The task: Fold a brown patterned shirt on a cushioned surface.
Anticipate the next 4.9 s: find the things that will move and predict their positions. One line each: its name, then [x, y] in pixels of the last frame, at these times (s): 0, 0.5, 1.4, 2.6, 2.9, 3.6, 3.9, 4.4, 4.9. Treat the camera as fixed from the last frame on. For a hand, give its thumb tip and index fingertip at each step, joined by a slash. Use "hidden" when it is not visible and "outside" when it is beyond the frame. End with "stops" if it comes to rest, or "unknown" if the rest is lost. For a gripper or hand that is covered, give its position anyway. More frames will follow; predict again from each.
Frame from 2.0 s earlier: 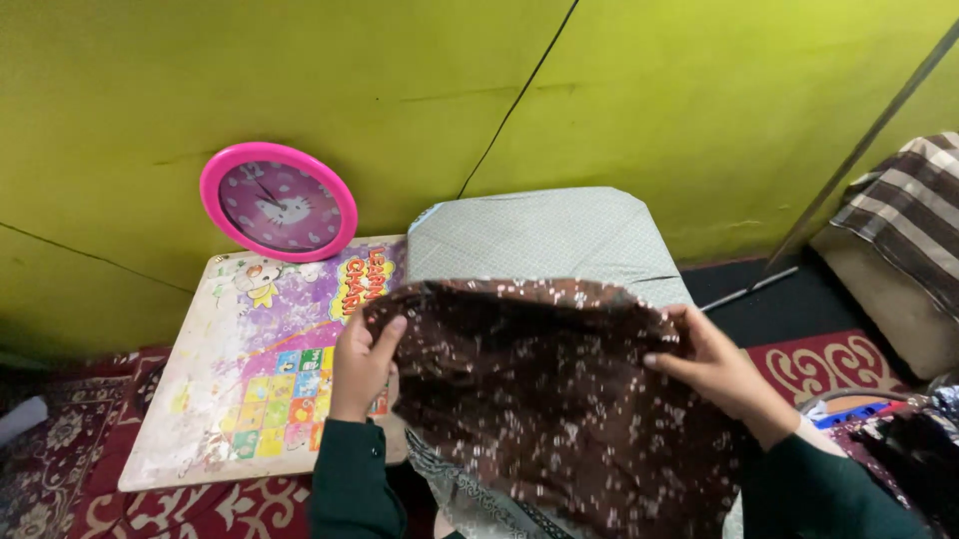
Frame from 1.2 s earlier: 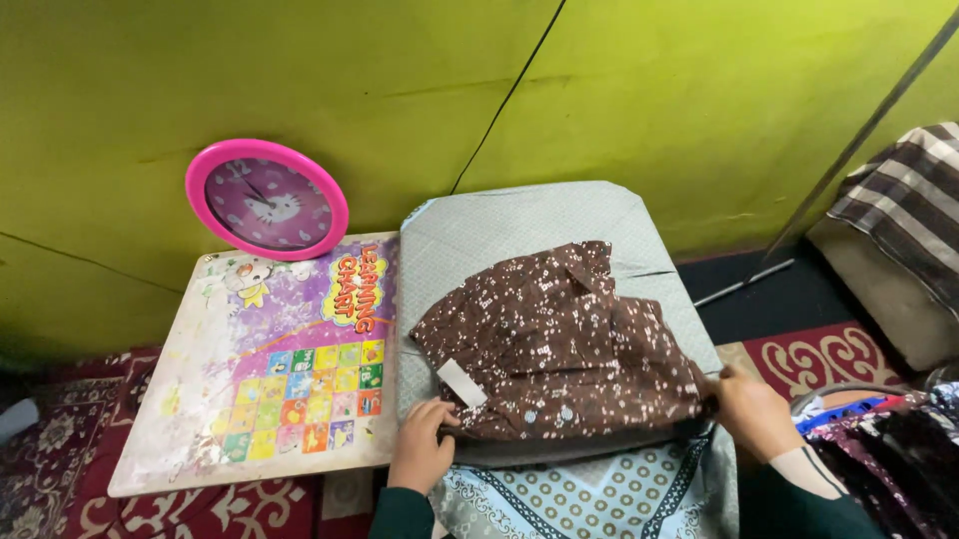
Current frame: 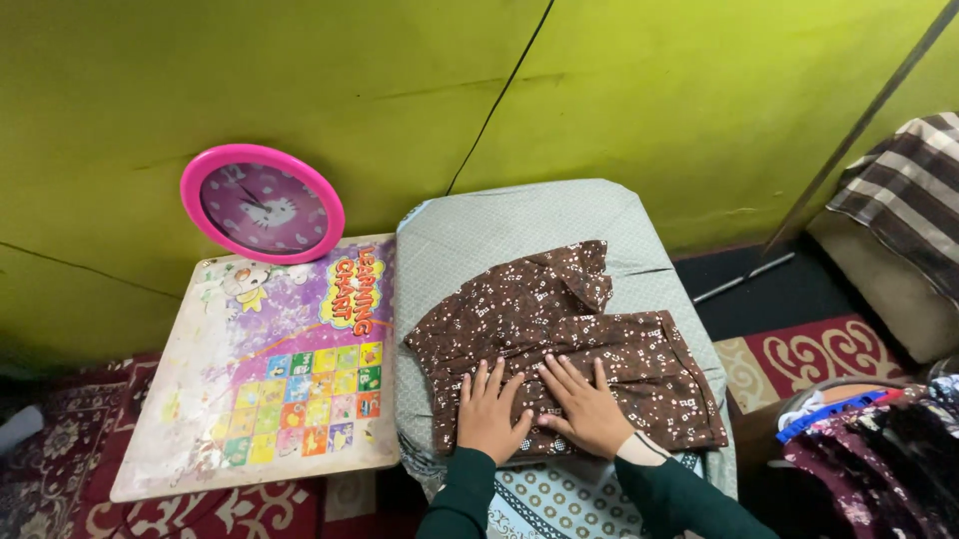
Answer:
brown patterned garment: [557, 352] [553, 356] [562, 377] [568, 395] [562, 402] [567, 409] [571, 407] [554, 425] [537, 416]
left hand: [527, 412]/[519, 373] [550, 445]/[557, 428] [533, 488]/[543, 481] [526, 390]/[488, 328] [523, 386]/[487, 329] [452, 416]/[437, 419] [435, 395]/[438, 400] [389, 417]/[394, 413] [386, 434]/[380, 448]
right hand: [538, 422]/[542, 366] [616, 346]/[609, 309] [676, 299]/[691, 283] [539, 342]/[556, 310] [559, 398]/[567, 349] [688, 505]/[699, 490] [715, 503]/[715, 495] [767, 470]/[722, 450] [630, 369]/[622, 362]

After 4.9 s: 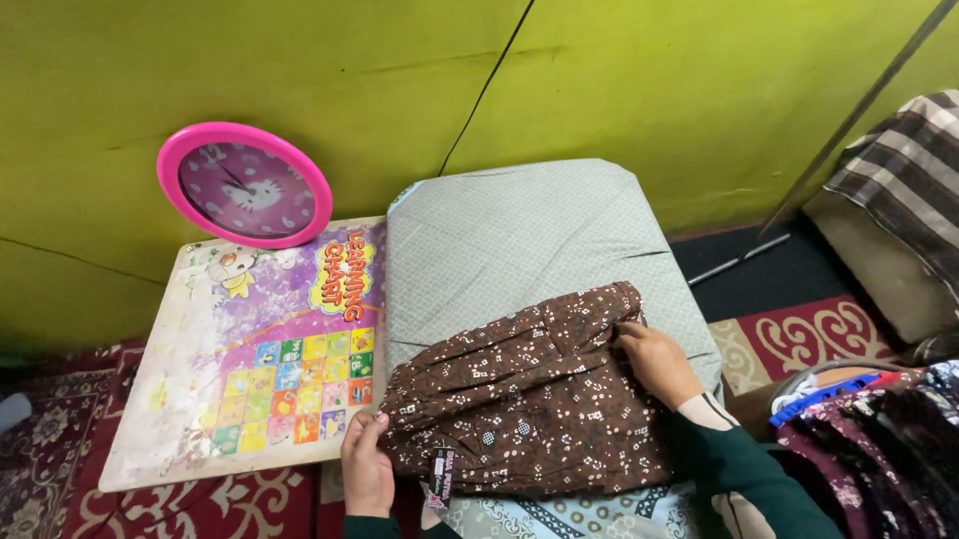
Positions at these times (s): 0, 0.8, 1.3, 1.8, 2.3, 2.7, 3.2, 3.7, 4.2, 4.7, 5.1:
brown patterned garment: [532, 401] [530, 402] [552, 385] [550, 270] [553, 363] stops
left hand: [379, 421]/[374, 435] [380, 417]/[374, 431] [340, 399]/[335, 340] [389, 356]/[388, 340] [420, 458]/[427, 443] [511, 383]/[497, 348] [523, 390]/[478, 329] [523, 382]/[477, 328] [503, 308]/[497, 301] [498, 314]/[488, 306] [498, 388]/[455, 344]
right hand: [626, 353]/[619, 346] [635, 348]/[634, 341] [786, 339]/[779, 327] [718, 306]/[714, 292] [703, 402]/[697, 389] [524, 385]/[534, 333] [601, 353]/[627, 316] [597, 321]/[620, 288] [599, 319]/[623, 289] [601, 318]/[624, 289] [586, 316]/[615, 290]

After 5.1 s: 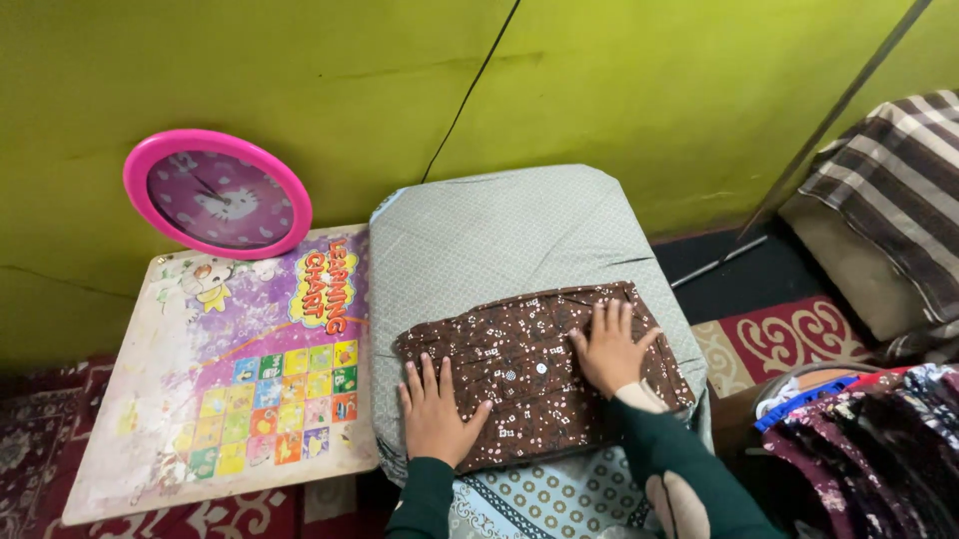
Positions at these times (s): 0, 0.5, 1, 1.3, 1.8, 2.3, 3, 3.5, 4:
left hand: [486, 404]/[441, 361] [484, 406]/[440, 363] [461, 401]/[440, 367] [443, 409]/[412, 367] [482, 403]/[437, 363] [482, 404]/[438, 364] [483, 403]/[438, 363] [450, 406]/[424, 368] [452, 406]/[402, 369]
right hand: [573, 328]/[601, 301] [593, 465]/[586, 380] [649, 412]/[649, 414] [588, 371]/[573, 372] [520, 393]/[527, 346] [523, 379]/[534, 325] [588, 411]/[605, 353] [462, 481]/[454, 411] [559, 377]/[548, 400]

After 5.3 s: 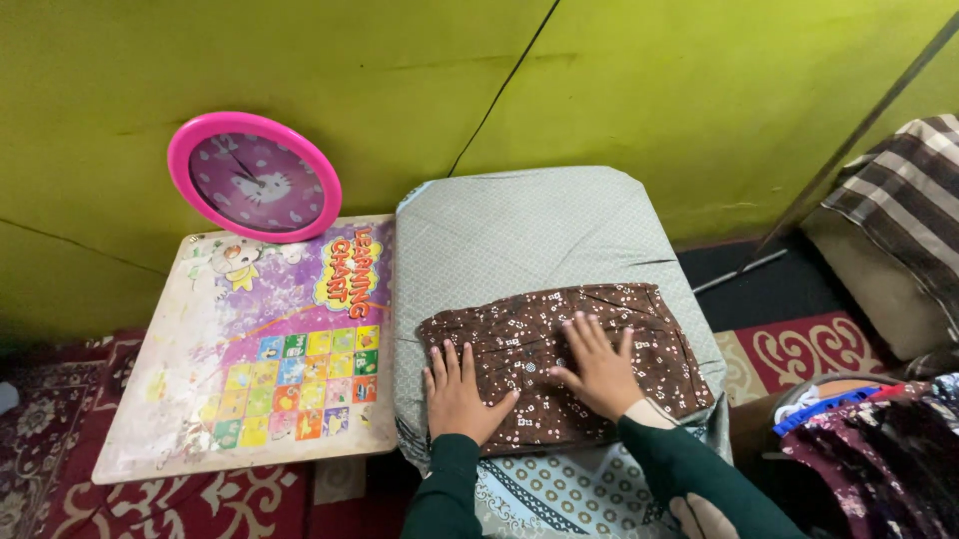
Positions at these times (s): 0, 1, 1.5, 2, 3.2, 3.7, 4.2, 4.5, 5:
left hand: [514, 394]/[461, 345] [485, 465]/[482, 405] [450, 401]/[461, 376] [424, 288]/[413, 272] [506, 389]/[478, 343] [506, 383]/[471, 333] [496, 391]/[459, 334] [500, 398]/[464, 340] [510, 387]/[479, 347]
right hand: [551, 369]/[566, 320] [630, 438]/[634, 366] [696, 395]/[673, 374] [688, 280]/[704, 252] [577, 332]/[596, 296] [625, 464]/[620, 375] [662, 362]/[644, 333] [505, 431]/[483, 398] [618, 370]/[635, 332]

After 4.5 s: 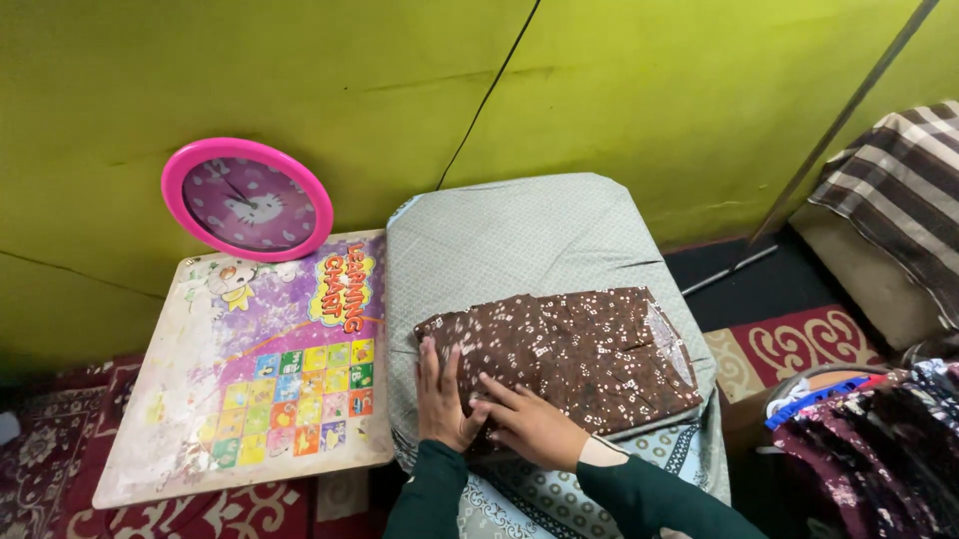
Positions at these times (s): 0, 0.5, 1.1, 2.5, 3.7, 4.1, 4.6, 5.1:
brown patterned garment: [557, 365] [552, 369] [552, 369] [558, 362] [557, 369] [558, 369] [558, 377] [541, 319]
left hand: [493, 404]/[455, 348] [504, 392]/[473, 354] [502, 392]/[472, 354] [498, 392]/[455, 340] [516, 342]/[469, 325] [508, 355]/[478, 312] [503, 332]/[468, 308] [438, 277]/[441, 276]
right hand: [499, 436]/[476, 404] [610, 372]/[626, 333] [570, 339]/[590, 302] [651, 361]/[642, 343] [616, 373]/[640, 329] [588, 350]/[618, 318] [608, 322]/[612, 303] [665, 257]/[655, 241]

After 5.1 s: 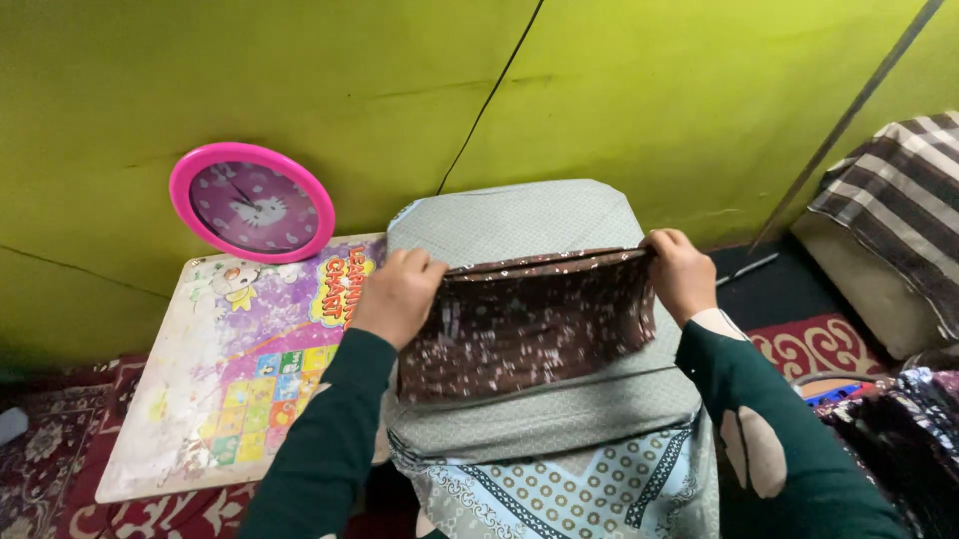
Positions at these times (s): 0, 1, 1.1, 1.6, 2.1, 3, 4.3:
brown patterned garment: [532, 322] [543, 369] stops
left hand: [430, 279]/[433, 279] [513, 396]/[479, 347] [513, 397]/[479, 348] [500, 402]/[478, 348] [514, 397]/[480, 347] [455, 379]/[428, 345] [496, 381]/[463, 347]
right hand: [656, 262]/[645, 247] [514, 403]/[518, 359] [526, 410]/[533, 356] [490, 394]/[500, 335] [572, 341]/[596, 298] [635, 394]/[626, 377] [547, 341]/[569, 305]

